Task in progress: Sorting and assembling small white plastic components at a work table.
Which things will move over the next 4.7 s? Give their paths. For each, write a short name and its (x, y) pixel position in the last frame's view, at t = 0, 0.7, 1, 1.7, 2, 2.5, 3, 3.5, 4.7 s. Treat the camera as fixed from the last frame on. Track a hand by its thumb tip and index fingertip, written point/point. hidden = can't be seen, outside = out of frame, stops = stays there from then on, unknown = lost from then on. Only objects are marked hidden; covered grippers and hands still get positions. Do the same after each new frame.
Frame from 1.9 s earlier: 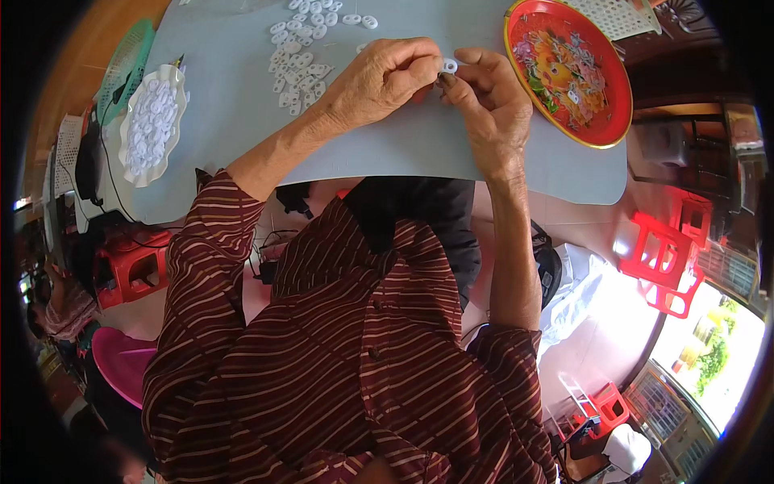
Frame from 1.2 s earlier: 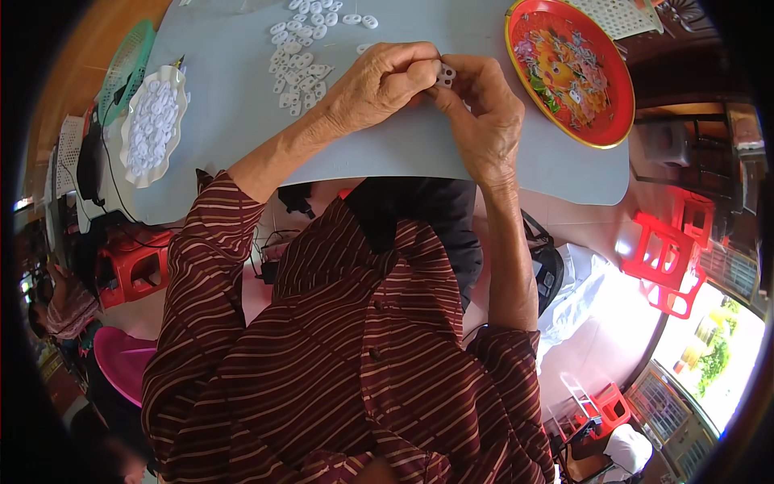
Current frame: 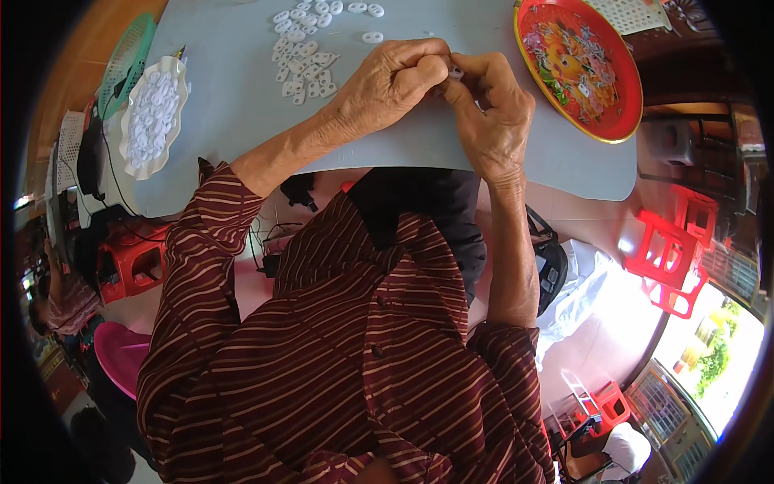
white oval plastic piece: (456, 71) (452, 63) (454, 63) (457, 59) (460, 61) (435, 33) (455, 52) stops
left hand: (441, 62)/(432, 78) (444, 54)/(437, 74) (447, 56)/(432, 72) (450, 55)/(437, 68) (448, 56)/(436, 65) (422, 32)/(417, 40) (443, 50)/(438, 67) stops
right hand: (443, 82)/(456, 64) (439, 80)/(451, 56) (440, 78)/(454, 57) (451, 75)/(456, 51) (454, 76)/(469, 46) (450, 82)/(452, 62) (453, 77)/(447, 68) (458, 71)/(453, 69) (458, 76)/(467, 54)

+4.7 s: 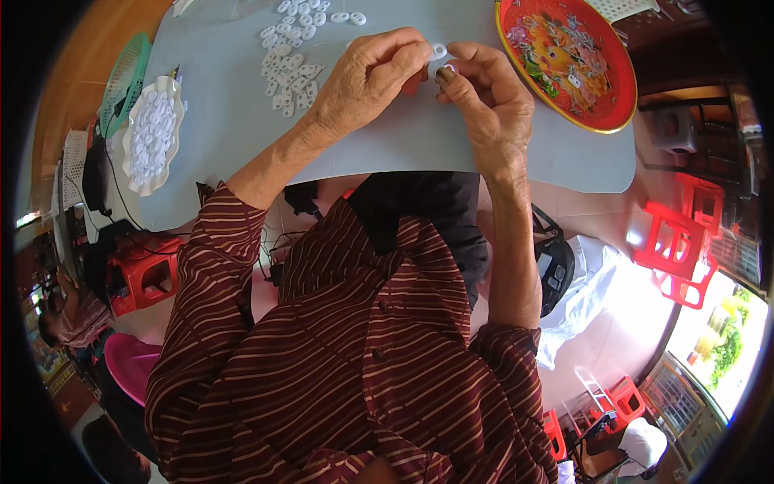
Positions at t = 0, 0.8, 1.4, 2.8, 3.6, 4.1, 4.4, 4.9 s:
white oval plastic piece: (437, 51) (445, 61) (444, 61) (440, 70) (444, 75) (451, 53) outside hidden
white plastic plate with holes: (446, 70) (442, 76) (440, 72) (438, 78) (443, 80) (448, 62) outside hidden
left hand: (424, 48)/(419, 68) (438, 57)/(428, 69) (435, 54)/(426, 63) (429, 60)/(420, 73) (434, 68)/(425, 76) (442, 57)/(433, 70) (453, 104)/(453, 101) (466, 161)/(463, 152)
right hand: (443, 76)/(451, 53) (443, 75)/(452, 54) (434, 82)/(444, 53) (428, 88)/(440, 67) (433, 88)/(444, 70) (451, 61)/(450, 50) outside outside

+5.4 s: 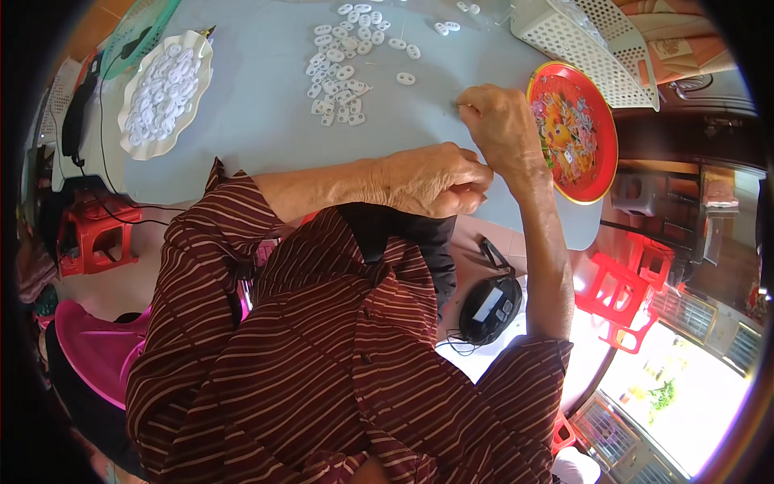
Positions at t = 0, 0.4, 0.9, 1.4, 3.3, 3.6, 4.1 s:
left hand: (469, 204)/(472, 196) (469, 199)/(471, 195) (443, 110)/(444, 113) (451, 86)/(453, 84) (352, 74)/(367, 67) (346, 74)/(363, 64) (351, 70)/(362, 62)
right hand: (469, 107)/(468, 102) (468, 98)/(464, 99) (462, 98)/(462, 95) (466, 92)/(459, 90) (433, 137)/(435, 132) (434, 137)/(436, 132) (424, 112)/(426, 110)

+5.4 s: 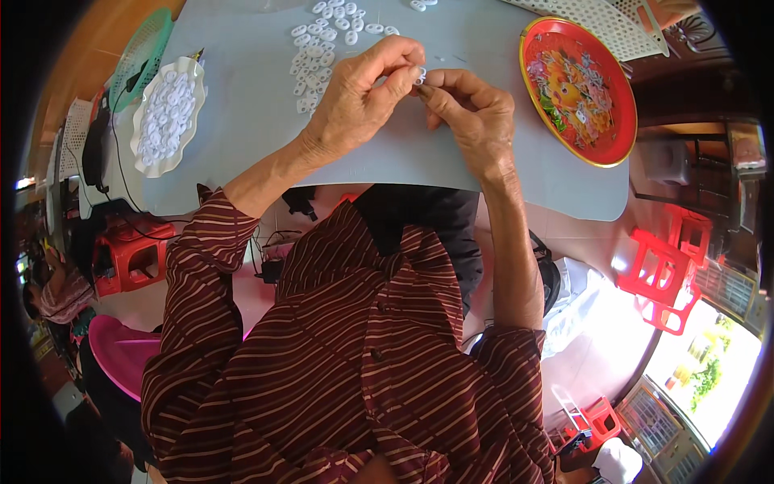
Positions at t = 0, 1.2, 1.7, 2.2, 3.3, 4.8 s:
left hand: (416, 73)/(419, 62) (416, 84)/(418, 89) (414, 76)/(417, 77) (415, 80)/(415, 81) (423, 83)/(423, 93) (421, 86)/(428, 94)
right hand: (426, 88)/(422, 85) (440, 82)/(439, 67) (439, 83)/(441, 65) (432, 92)/(427, 84) (443, 79)/(443, 65) (436, 82)/(431, 83)

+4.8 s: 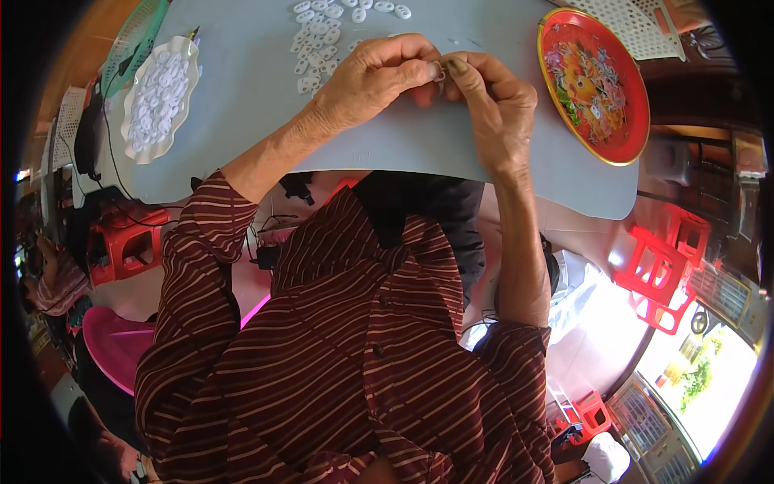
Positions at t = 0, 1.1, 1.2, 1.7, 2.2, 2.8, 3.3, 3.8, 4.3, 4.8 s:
white plastic plate with holes: (439, 73) (448, 75) (448, 75) (438, 74) (439, 64) (443, 72) (444, 71) (443, 68) (446, 70) (460, 64)
left hand: (436, 69)/(442, 78) (444, 72)/(453, 80) (442, 69)/(452, 78) (431, 61)/(453, 77) (432, 66)/(446, 72) (434, 78)/(439, 77) (436, 73)/(443, 80) (432, 67)/(442, 74) (398, 14)/(412, 5) (448, 20)/(454, 23)
right hand: (451, 65)/(445, 66) (456, 65)/(455, 71) (455, 64)/(455, 70) (446, 80)/(437, 66) (450, 70)/(449, 71) (452, 63)/(447, 72) (460, 62)/(450, 72) (444, 68)/(447, 70) (451, 72)/(446, 69) (461, 63)/(467, 52)

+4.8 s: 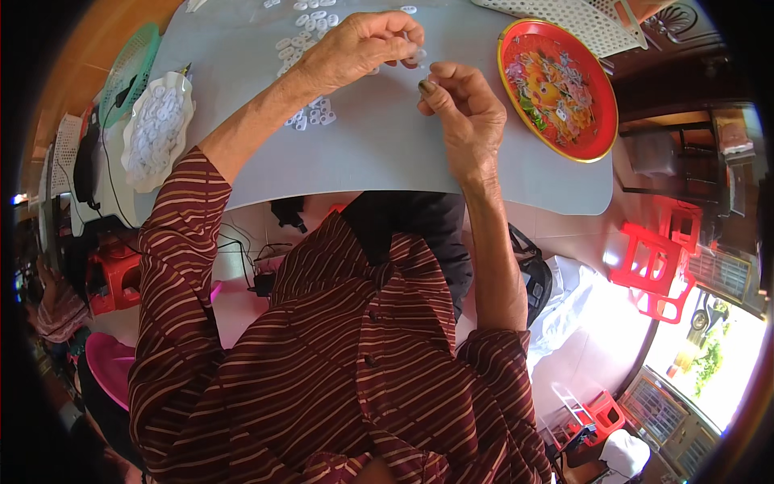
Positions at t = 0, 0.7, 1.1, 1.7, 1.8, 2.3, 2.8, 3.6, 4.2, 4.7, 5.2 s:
white plastic plate with holes: (424, 87) (423, 88) (424, 83) (424, 87) (426, 87) (423, 91) (422, 96) (456, 62) hidden hidden hidden
white oval plastic piece: (417, 54) (424, 71) (435, 71) (426, 76) (427, 79) (425, 81) (423, 91) (457, 57) hidden hidden hidden
left hand: (410, 47)/(417, 49) (422, 66)/(425, 63) (426, 65)/(417, 72) (415, 73)/(409, 80) (413, 75)/(404, 83) (412, 77)/(399, 86) (410, 91)/(402, 88) (423, 99)/(417, 103) (436, 142)/(432, 133) (440, 143)/(435, 134) (395, 41)/(401, 72)
right hand: (425, 86)/(430, 75) (425, 87)/(438, 64) (433, 81)/(441, 66) (413, 95)/(427, 65) (413, 96)/(427, 67) (409, 98)/(422, 76) (410, 105)/(422, 91) (474, 63)/(466, 58) (393, 23)/(390, 21) (370, 30)/(362, 30) (426, 55)/(423, 51)

